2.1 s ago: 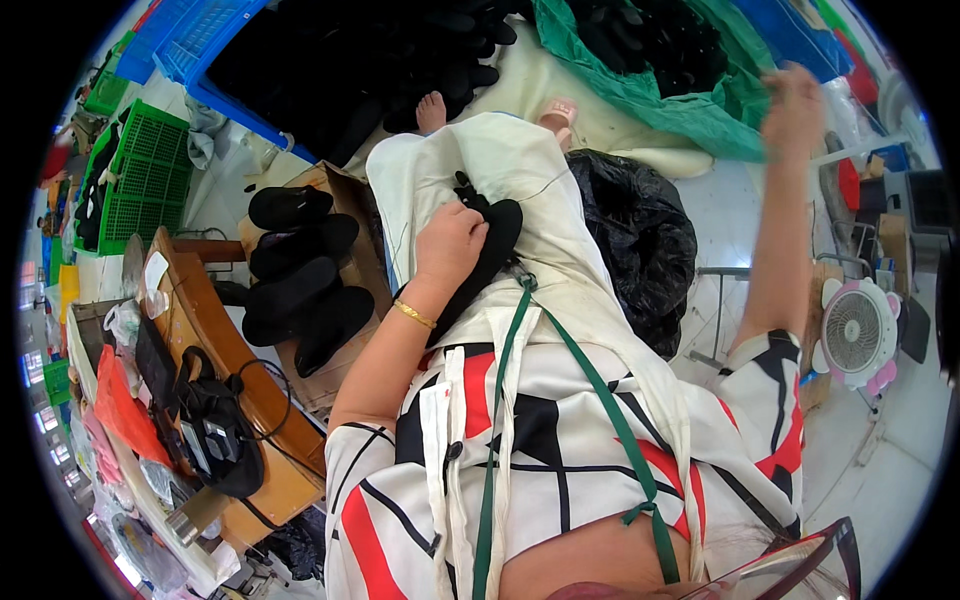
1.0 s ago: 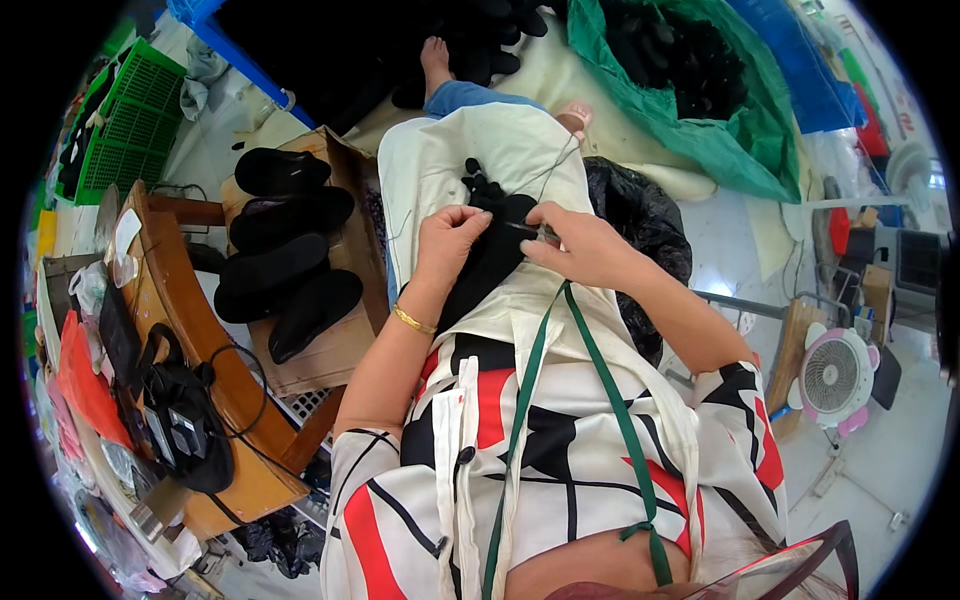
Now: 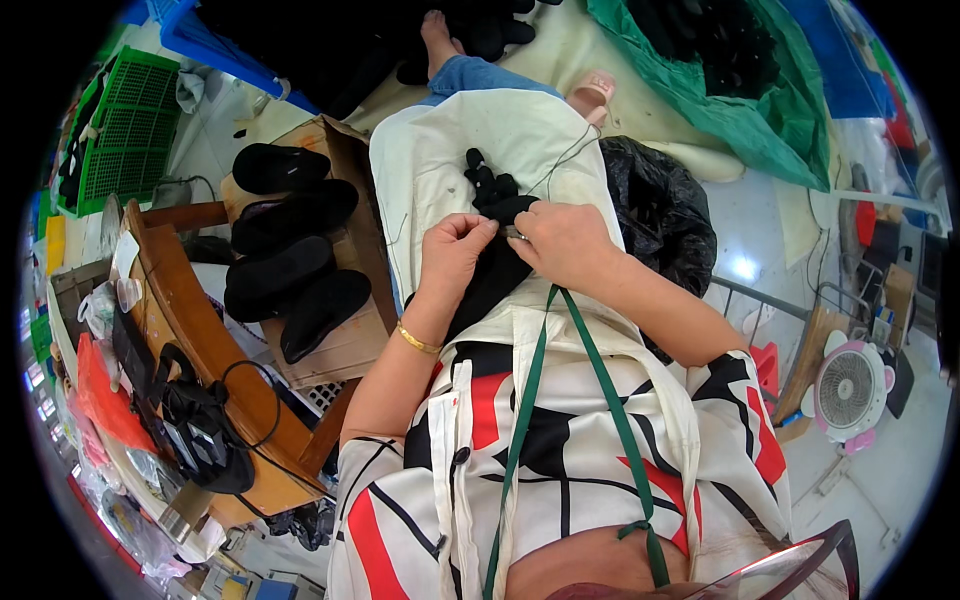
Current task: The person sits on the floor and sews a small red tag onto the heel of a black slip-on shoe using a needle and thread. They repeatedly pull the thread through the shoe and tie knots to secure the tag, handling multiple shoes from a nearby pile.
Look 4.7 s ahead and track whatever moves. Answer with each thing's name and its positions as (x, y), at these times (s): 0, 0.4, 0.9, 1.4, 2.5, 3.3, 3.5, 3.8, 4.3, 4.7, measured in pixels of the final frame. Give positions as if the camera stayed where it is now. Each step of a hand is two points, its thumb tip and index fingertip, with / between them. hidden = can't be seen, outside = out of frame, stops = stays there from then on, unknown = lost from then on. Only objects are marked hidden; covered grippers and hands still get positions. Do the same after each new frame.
black slip-on shoe: (489, 270) (498, 269) (492, 265) (472, 210) hidden hidden hidden hidden hidden hidden
small thread snips: (519, 234) (553, 256) (379, 305) (379, 305) (379, 305) (379, 305) (379, 305) (379, 305) hidden hidden
needle with black thread: (550, 180) (557, 186) (566, 203) hidden hidden hidden hidden hidden hidden hidden
left hand: (493, 222)/(492, 223) (503, 250)/(499, 247) (496, 269)/(492, 267) (496, 247)/(501, 228) (189, 165)/(216, 164) (240, 264)/(249, 255) (240, 265)/(250, 258) (227, 271)/(237, 259) (283, 122)/(302, 71) (440, 65)/(454, 28)
right hand: (516, 243)/(534, 236) (545, 245)/(544, 230) (581, 222)/(580, 214) (542, 182)/(550, 197) (430, 174)/(422, 158) (151, 308)/(140, 287) (149, 305)/(146, 281) (95, 300)/(110, 293) (293, 131)/(292, 80) (439, 56)/(454, 14)

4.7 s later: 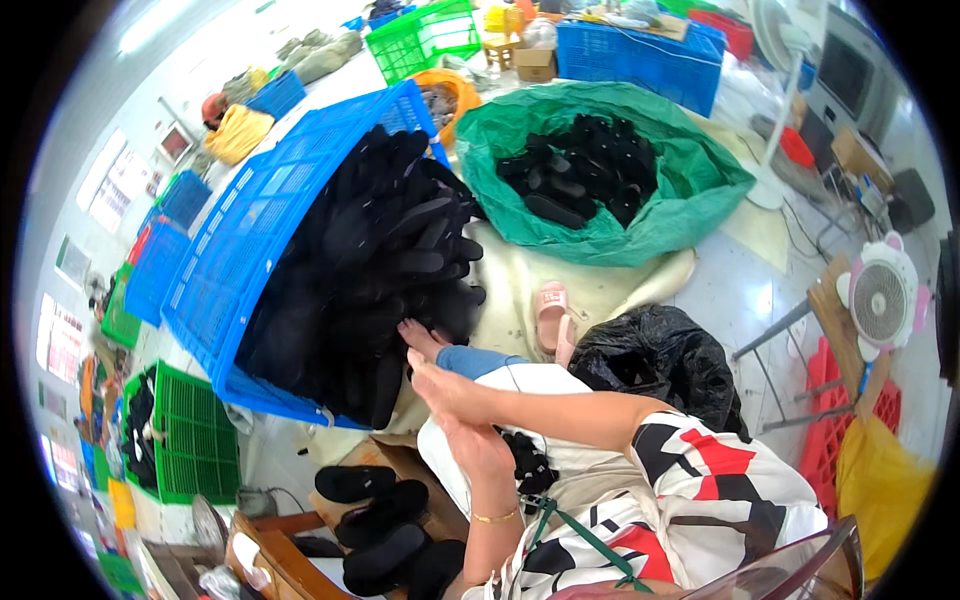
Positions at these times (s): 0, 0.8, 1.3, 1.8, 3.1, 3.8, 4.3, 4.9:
needle with black thread: hidden (529, 388) (529, 388) (529, 388) (529, 388) (529, 388) (529, 388) (521, 433)
left hand: (420, 414)/(414, 375) (452, 399)/(441, 366) (408, 395)/(441, 370) (435, 418)/(460, 404) (435, 412)/(442, 387) (484, 503)/(451, 483) (459, 470)/(428, 465) (495, 466)/(492, 470)
right hand: (416, 401)/(408, 362) (429, 375)/(424, 351) (460, 462)/(446, 425) (443, 421)/(453, 421) (462, 445)/(448, 404) (591, 433)/(585, 398) (556, 398)/(563, 389) (556, 464)/(547, 466)

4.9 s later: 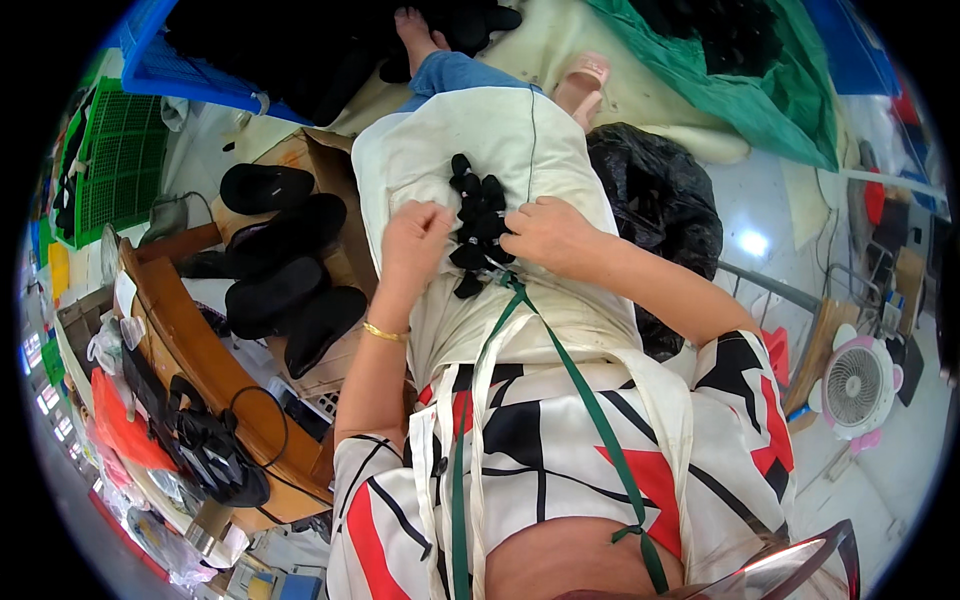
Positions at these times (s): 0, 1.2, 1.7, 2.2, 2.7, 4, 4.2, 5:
needle with black thread: (528, 195) (525, 183) (503, 218) (503, 219) (501, 248) (493, 257) (486, 262) (432, 297)
small black bow with tag: hidden (449, 246) (471, 258) (487, 268) (501, 284) (504, 292) (505, 297) (469, 274)
left hand: (452, 214)/(444, 218) (463, 250)/(453, 236) (479, 268)/(480, 251) (480, 278)/(479, 261) (482, 293)/(487, 272) (487, 299)/(487, 280) (493, 305)/(491, 289) (471, 268)/(469, 253)
right hand: (525, 251)/(513, 246) (527, 222)/(520, 209) (504, 267)/(495, 255) (519, 237)/(505, 223) (522, 272)/(507, 270) (507, 284)/(505, 282) (506, 286)/(492, 261) (493, 287)/(497, 292)

